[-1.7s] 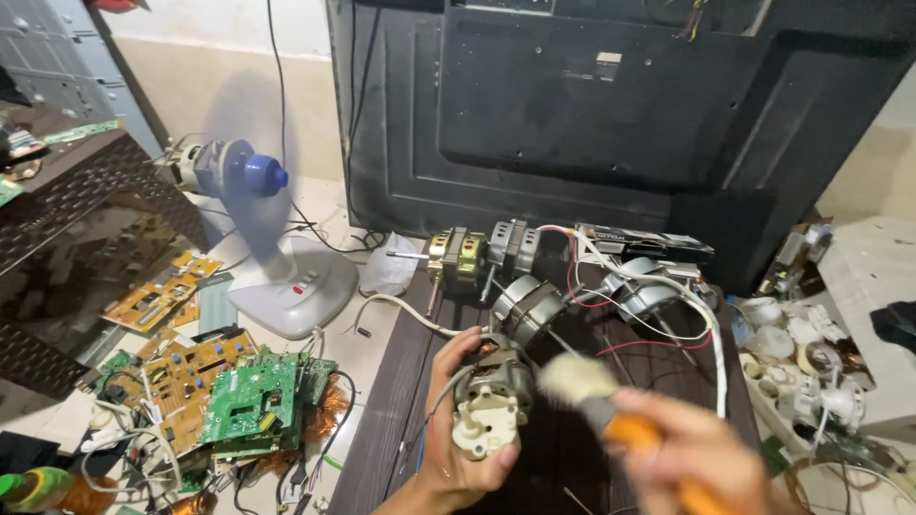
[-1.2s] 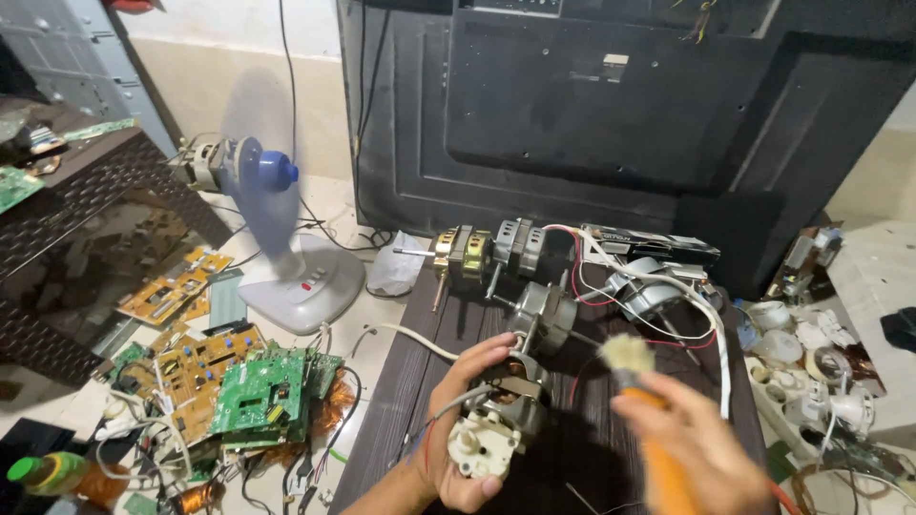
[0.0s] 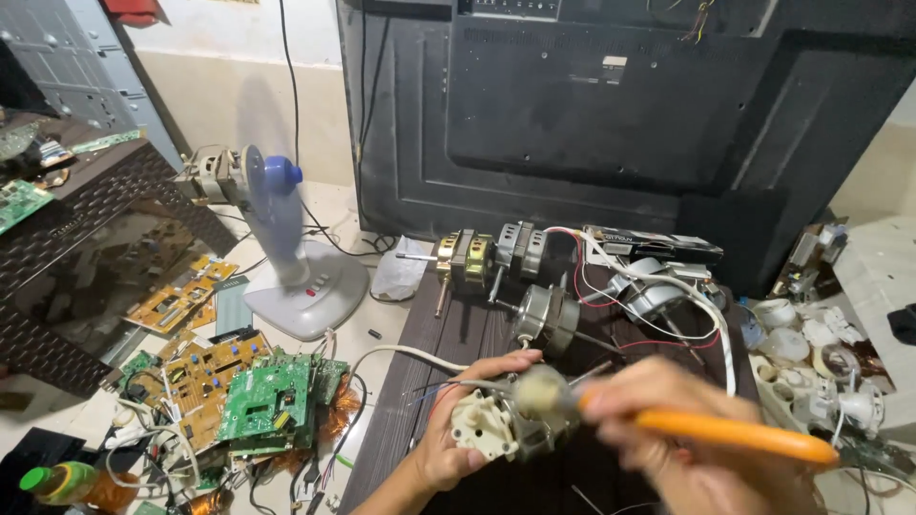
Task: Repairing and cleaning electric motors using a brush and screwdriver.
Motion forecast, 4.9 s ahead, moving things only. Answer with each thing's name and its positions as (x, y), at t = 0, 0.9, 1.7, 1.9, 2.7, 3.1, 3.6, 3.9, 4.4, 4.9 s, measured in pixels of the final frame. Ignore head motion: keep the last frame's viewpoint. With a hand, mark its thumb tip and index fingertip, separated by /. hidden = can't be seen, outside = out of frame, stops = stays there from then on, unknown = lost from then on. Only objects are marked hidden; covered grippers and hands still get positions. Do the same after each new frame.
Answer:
orange-handled paintbrush: (666, 422) (613, 462) (590, 505) (573, 451) (597, 478) (707, 467) (631, 484) (688, 473) (689, 372) (689, 407)
fan motor with white plastic gearbox: (512, 418) (510, 434) (501, 383) (495, 383) (483, 383) (486, 395) (487, 402) (492, 406) (506, 424) (500, 422)
left hand: (483, 457)/(527, 366) (466, 427)/(508, 386) (462, 394)/(486, 336) (460, 392)/(482, 337) (446, 387)/(473, 344) (446, 391)/(485, 347) (445, 391)/(486, 354) (451, 389)/(492, 355) (467, 389)/(505, 379) (464, 393)/(497, 372)
right hand: (608, 436)/(595, 414) (621, 499)/(607, 464) (579, 507)/(567, 477) (572, 492)/(564, 469) (590, 500)/(568, 482) (652, 469)/(629, 445) (612, 513)/(596, 488) (640, 470)/(625, 450) (653, 388)/(630, 378) (643, 416)/(633, 408)

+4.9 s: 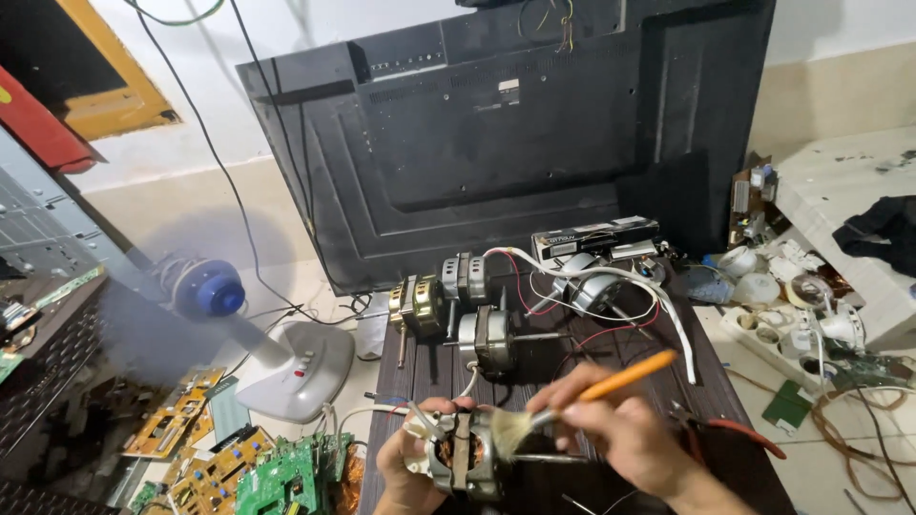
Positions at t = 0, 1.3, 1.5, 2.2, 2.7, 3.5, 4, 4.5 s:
orange-handled paintbrush: (584, 396) (582, 403) (599, 386) (580, 419) stops
fan motor with white plastic gearbox: (461, 452) (466, 443) (469, 433) (474, 431) (419, 444) (383, 453) (402, 444) (405, 410)
left hand: (421, 433)/(448, 405) (423, 431)/(454, 395) (425, 428)/(465, 378) (440, 425)/(468, 383) (401, 455)/(403, 412) (396, 415)/(399, 418) (405, 410)/(407, 388) (433, 443)/(401, 363)
right hand: (576, 411)/(563, 406) (564, 417)/(554, 419) (584, 392)/(587, 348) (551, 474)/(539, 410) (510, 507)/(500, 468) (512, 513)/(504, 495) stops

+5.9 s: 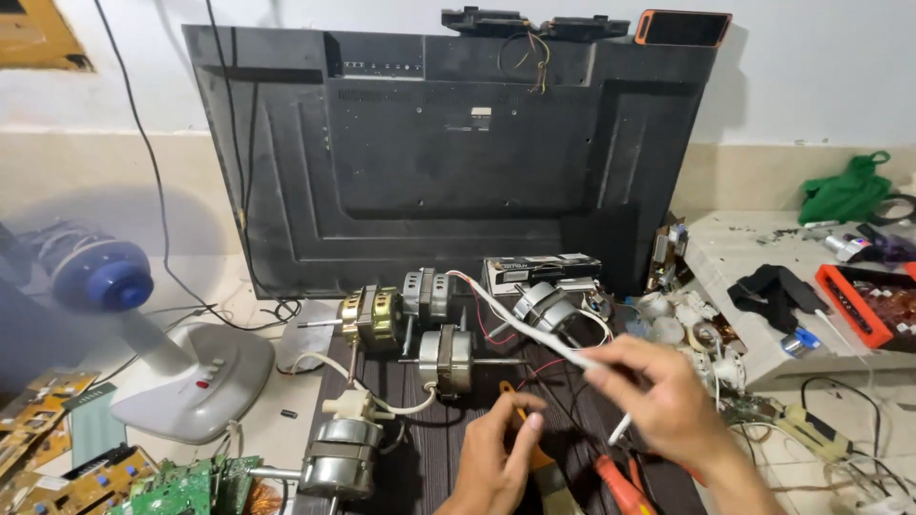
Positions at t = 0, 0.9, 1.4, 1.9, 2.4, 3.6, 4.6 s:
grey motor with red and white wires: (545, 309) (550, 308) (580, 301) (548, 387) (505, 401) (513, 430) (507, 431)
green-handled screwdriver: hidden hidden hidden hidden outside (629, 492) (602, 510)
thick white motor cable: (555, 345) (491, 348) (489, 342) (487, 352) stops
left hand: (536, 419)/(543, 414) (503, 412)/(481, 354) (489, 410)/(499, 366) (560, 490)/(489, 348) (529, 439)/(491, 375) (501, 447)/(511, 380) (491, 441)/(510, 382)
right hand: (596, 369)/(581, 357) (541, 342)/(558, 279) (564, 339)/(588, 275) (554, 413)/(572, 418) (594, 431)/(609, 372) (604, 494)/(592, 477) (584, 511)/(560, 474)

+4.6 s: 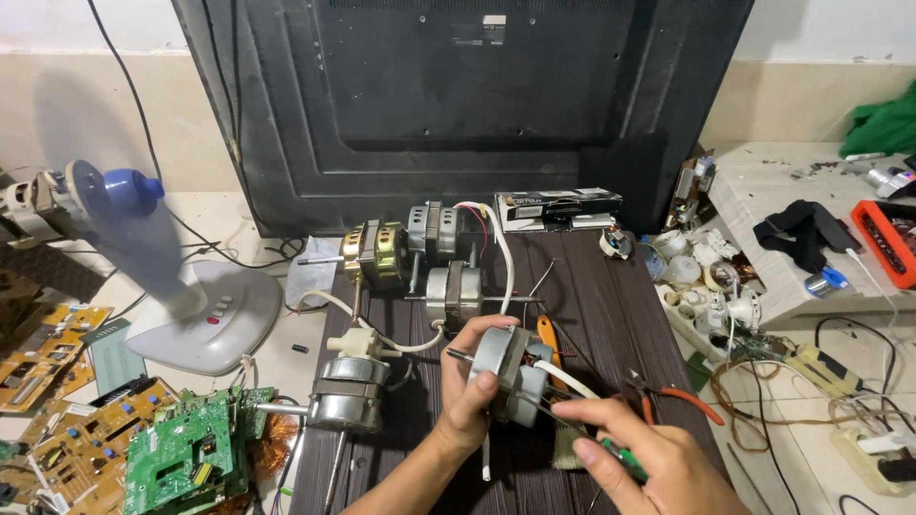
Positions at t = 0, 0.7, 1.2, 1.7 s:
grey motor with red and white wires: (512, 372) (514, 375) (522, 383) (531, 389)
green-handled screwdriver: (608, 451) (580, 424) (579, 425) (584, 430)
left hand: (497, 384)/(517, 324) (503, 391)/(521, 327) (518, 410)/(524, 334) (545, 421)/(532, 342)
right hand: (590, 451)/(566, 415) (602, 438)/(563, 405) (596, 433)/(584, 443) (589, 428)/(639, 470)

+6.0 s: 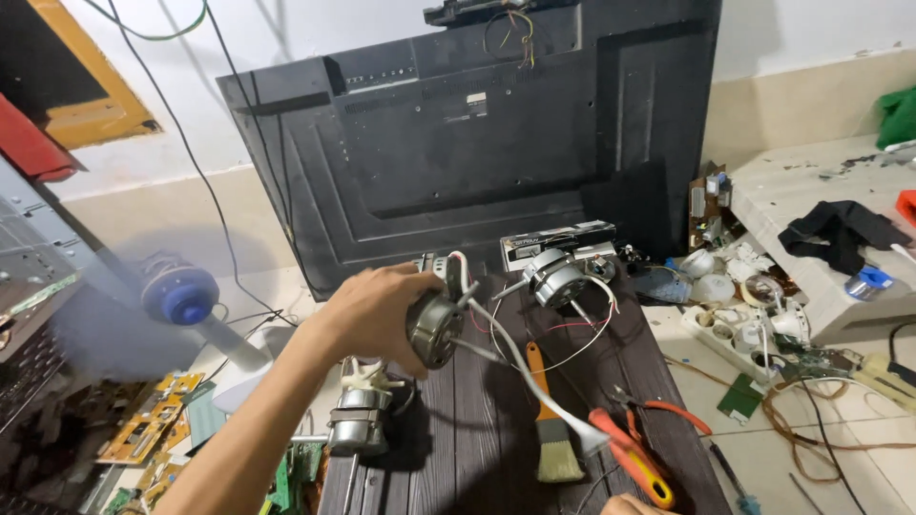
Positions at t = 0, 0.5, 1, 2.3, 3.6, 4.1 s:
silver motor with cream cable: (432, 328) (334, 255) (465, 409) (487, 434) stops
green-handled screwdriver: hidden hidden (602, 498) (549, 512) (533, 501) (532, 481)
left hand: (418, 373)/(438, 302) (370, 311)/(311, 189) (425, 406)/(464, 371) (434, 428)/(501, 426) (459, 431)/(499, 428) (464, 429)/(498, 428)

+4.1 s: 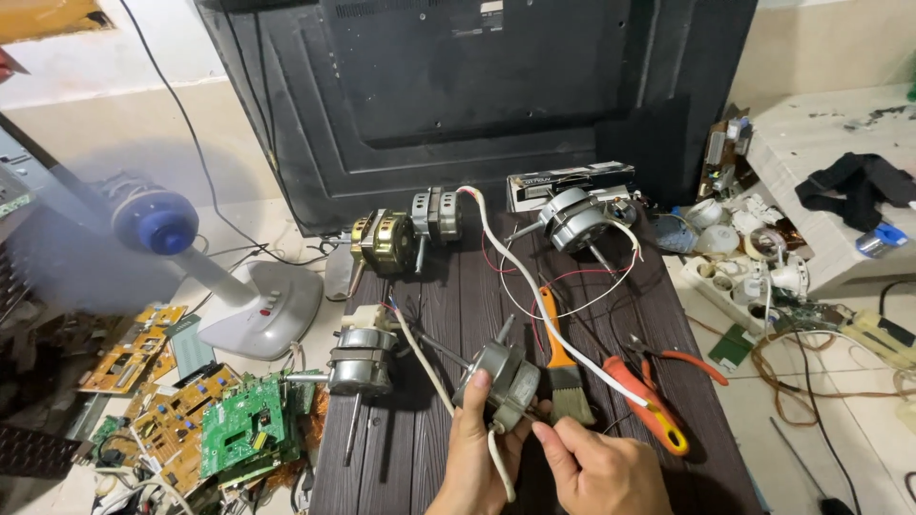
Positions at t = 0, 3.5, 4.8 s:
silver motor with cream cable: (502, 385) (461, 285) (461, 285)
gold motor: (382, 240) (508, 341) (534, 381)
green-handled screwdriver: (547, 429) (623, 444) (606, 450)
left hand: (478, 376)/(511, 376) (518, 384)/(494, 309) (533, 425)/(519, 338)
right hand: (549, 431)/(569, 457) (614, 444)/(647, 376) (603, 459)/(586, 443)

